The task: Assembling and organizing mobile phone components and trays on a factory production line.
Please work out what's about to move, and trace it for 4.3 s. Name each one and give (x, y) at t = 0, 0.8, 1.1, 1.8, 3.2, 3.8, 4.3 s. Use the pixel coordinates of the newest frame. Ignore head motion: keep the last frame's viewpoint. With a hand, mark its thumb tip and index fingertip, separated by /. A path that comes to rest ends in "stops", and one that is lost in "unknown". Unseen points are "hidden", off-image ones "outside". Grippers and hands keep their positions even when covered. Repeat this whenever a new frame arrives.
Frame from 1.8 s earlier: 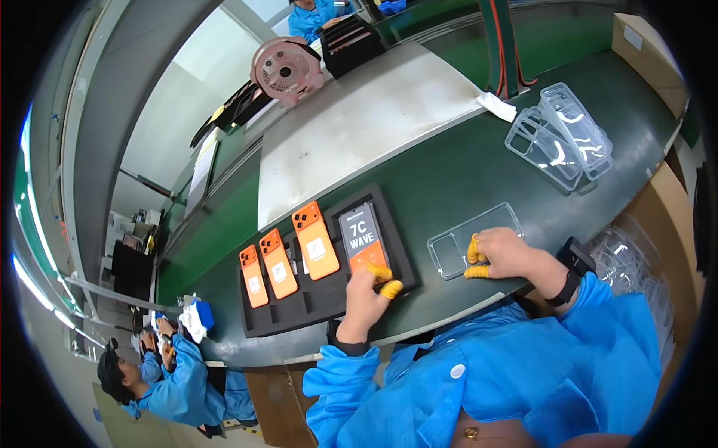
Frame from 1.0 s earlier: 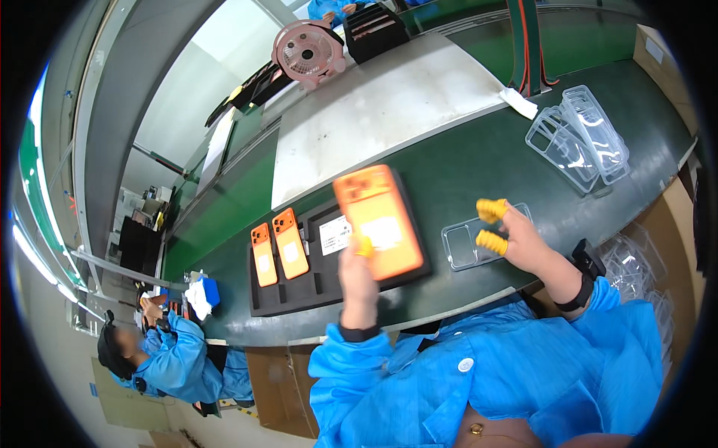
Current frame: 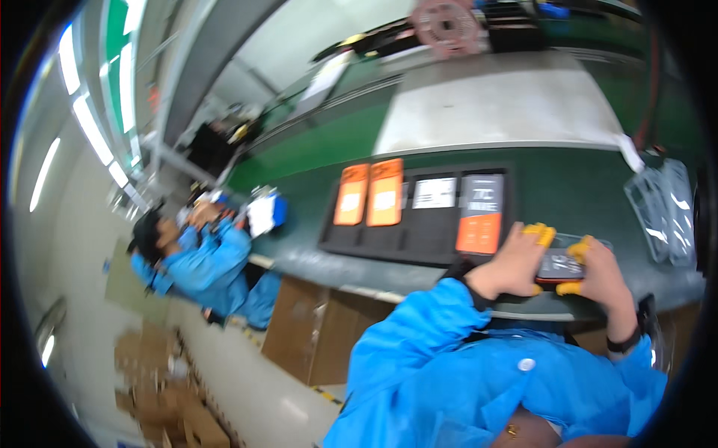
orange phone with 7C WAVE screen film: (560, 263) (557, 253) (551, 253) (550, 242) (579, 235) (541, 221) (436, 206)
clear phone case: (563, 261) (555, 254) (550, 254) (557, 241) (582, 234) (548, 220) (439, 206)
left hand: (536, 285)/(548, 234) (555, 282)/(540, 235) (544, 273)/(536, 246) (515, 251)/(508, 236) (555, 300)/(555, 277) (483, 243)/(494, 239) (405, 224)/(394, 220)
right hand: (563, 292)/(573, 253) (543, 278)/(577, 219) (537, 286)/(575, 220) (546, 262)/(567, 241) (564, 255)/(564, 244) (607, 226)/(623, 213) (569, 278)/(575, 271)

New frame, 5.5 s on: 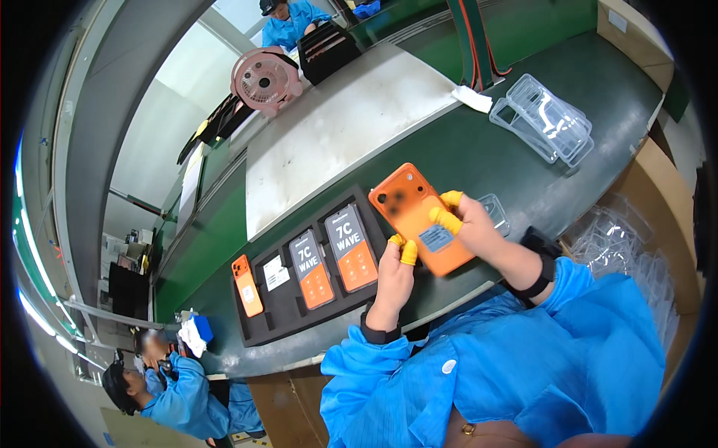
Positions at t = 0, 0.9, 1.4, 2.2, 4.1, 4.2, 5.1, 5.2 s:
orange phone with 7C WAVE screen film: (422, 220) (449, 237) (420, 238) (413, 242) (429, 216) (434, 217) (276, 282) (276, 284)
clear phone case: (491, 217) (446, 243) (415, 238) (408, 242) (431, 213) (436, 215) (277, 282) (277, 283)
left hand: (404, 244)/(400, 234) (441, 278)/(386, 230) (401, 260)/(383, 247) (379, 257)/(376, 245) (437, 261)/(429, 248) (437, 259)/(430, 246) (272, 302)/(279, 295) (276, 303)/(281, 297)
right hand: (432, 213)/(432, 207) (470, 267)/(457, 205) (434, 264)/(444, 197) (432, 258)/(442, 226) (422, 239)/(436, 225) (427, 234)/(441, 222) (543, 127)/(544, 122) (543, 123)/(545, 117)

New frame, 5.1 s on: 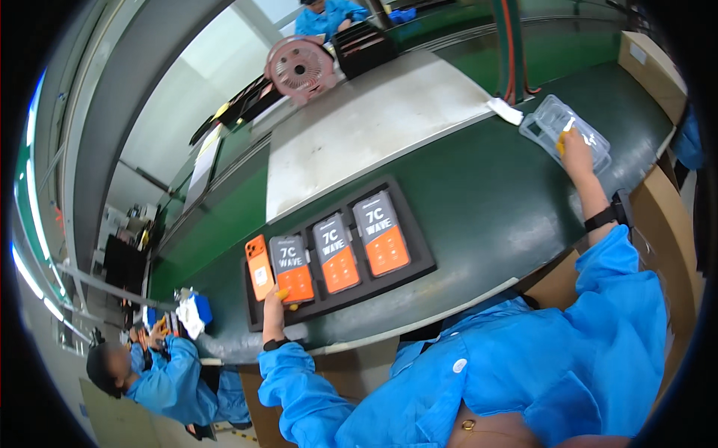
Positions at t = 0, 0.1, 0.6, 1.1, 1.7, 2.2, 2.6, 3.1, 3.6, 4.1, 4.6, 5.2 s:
orange phone with 7C WAVE screen film: (259, 267) (259, 267) (255, 272) (255, 269) (470, 222) (486, 243) (472, 234) (448, 245) (450, 247) (453, 242) (468, 238) (456, 241)
clear phone case: (571, 128) (568, 125) (486, 239) (491, 238) (461, 263) (481, 250) (471, 234) (449, 244) (451, 245) (453, 241) (468, 237) (457, 240)
left hand: (284, 290)/(291, 284) (287, 291)/(293, 286) (265, 278)/(255, 288) (259, 268)/(262, 266) (457, 266)/(433, 238) (467, 280)/(447, 236) (469, 285)/(424, 236) (437, 266)/(424, 255) (435, 260)/(426, 249) (433, 256)/(420, 243) (470, 280)/(465, 266) (443, 281)/(439, 270)
right hand: (563, 144)/(564, 139) (563, 140)/(566, 135) (495, 258)/(510, 242) (496, 251)/(514, 239) (474, 219)/(472, 210) (495, 259)/(491, 218) (473, 266)/(479, 201) (457, 270)/(462, 210) (453, 267)/(468, 223) (451, 261)/(470, 222) (461, 263)/(457, 236) (435, 265)/(440, 238)

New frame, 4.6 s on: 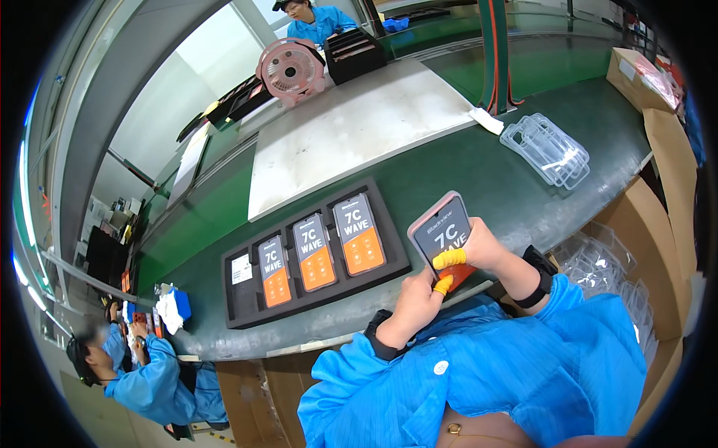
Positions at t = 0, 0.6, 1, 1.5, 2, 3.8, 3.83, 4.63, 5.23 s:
orange phone with 7C WAVE screen film: (444, 240) (440, 239) (415, 239) (288, 268) (308, 166) stops
clear phone case: (444, 240) (434, 242) (394, 251) (277, 272) hidden hidden hidden hidden hidden
left hand: (445, 282)/(442, 268) (420, 283)/(416, 271) (390, 289)/(385, 273) (265, 301)/(276, 296) (224, 298)/(215, 301) (415, 295)/(418, 270) (417, 298)/(421, 277) (433, 307)/(441, 285) (453, 306)/(456, 284)
right hand: (436, 264)/(433, 238) (411, 264)/(417, 239) (367, 274)/(374, 248) (390, 230)/(401, 211) (402, 255)/(416, 226) (435, 324)/(410, 308) (436, 329)/(411, 313) (442, 350)/(413, 332) (450, 290)/(438, 285)

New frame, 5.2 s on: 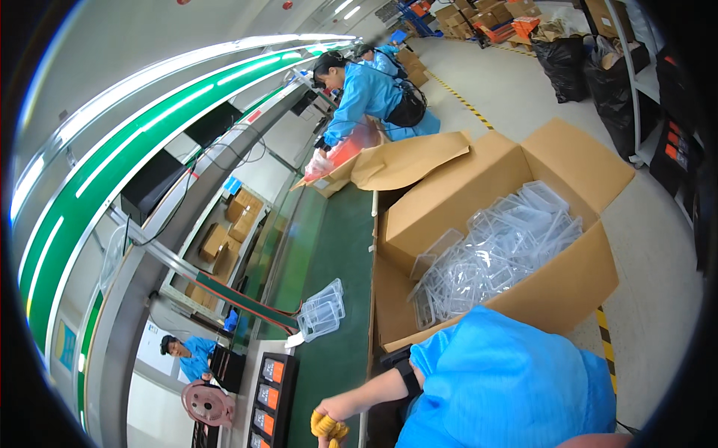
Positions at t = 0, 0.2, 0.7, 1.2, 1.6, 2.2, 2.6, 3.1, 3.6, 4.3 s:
pile of clear phone cases: (321, 311) (321, 311) (321, 311) (321, 311) (321, 311) (331, 322) (335, 336) stops
left hand: (354, 434)/(349, 425) (365, 423)/(365, 408) (329, 402)/(357, 372) (321, 438)/(311, 439) (323, 444)/outside (322, 447)/outside outside (326, 434)/(307, 433) (339, 417)/(317, 413) (334, 420)/(318, 417)
right hand: (319, 434)/(322, 437) (294, 416)/(294, 412) (269, 366)/(259, 370) (307, 385)/(304, 377) (318, 397)/(316, 389) (333, 311)/(342, 287) (370, 278)/(375, 262) (483, 274)/(479, 244) (500, 223)/(510, 191) (544, 203)/(558, 179)

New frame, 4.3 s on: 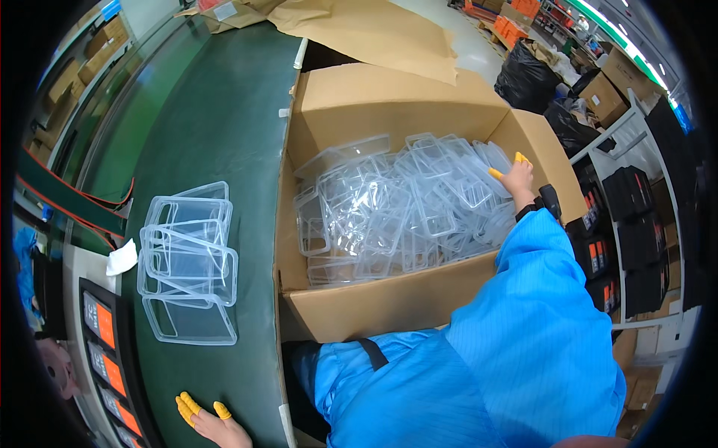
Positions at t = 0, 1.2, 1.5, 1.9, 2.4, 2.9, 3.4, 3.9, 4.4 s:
bunch of clear phone cases: hidden hidden hidden hidden hidden hidden (370, 217) (335, 144) (148, 158)
right hand: (493, 172)/(516, 161) (351, 237)/(334, 209) (329, 230)/(319, 227) (335, 212)/(334, 209) (366, 221)/(352, 202) (399, 238)/(386, 224) (400, 229)/(392, 223) (357, 145)/(353, 105) (156, 154)/(161, 140)

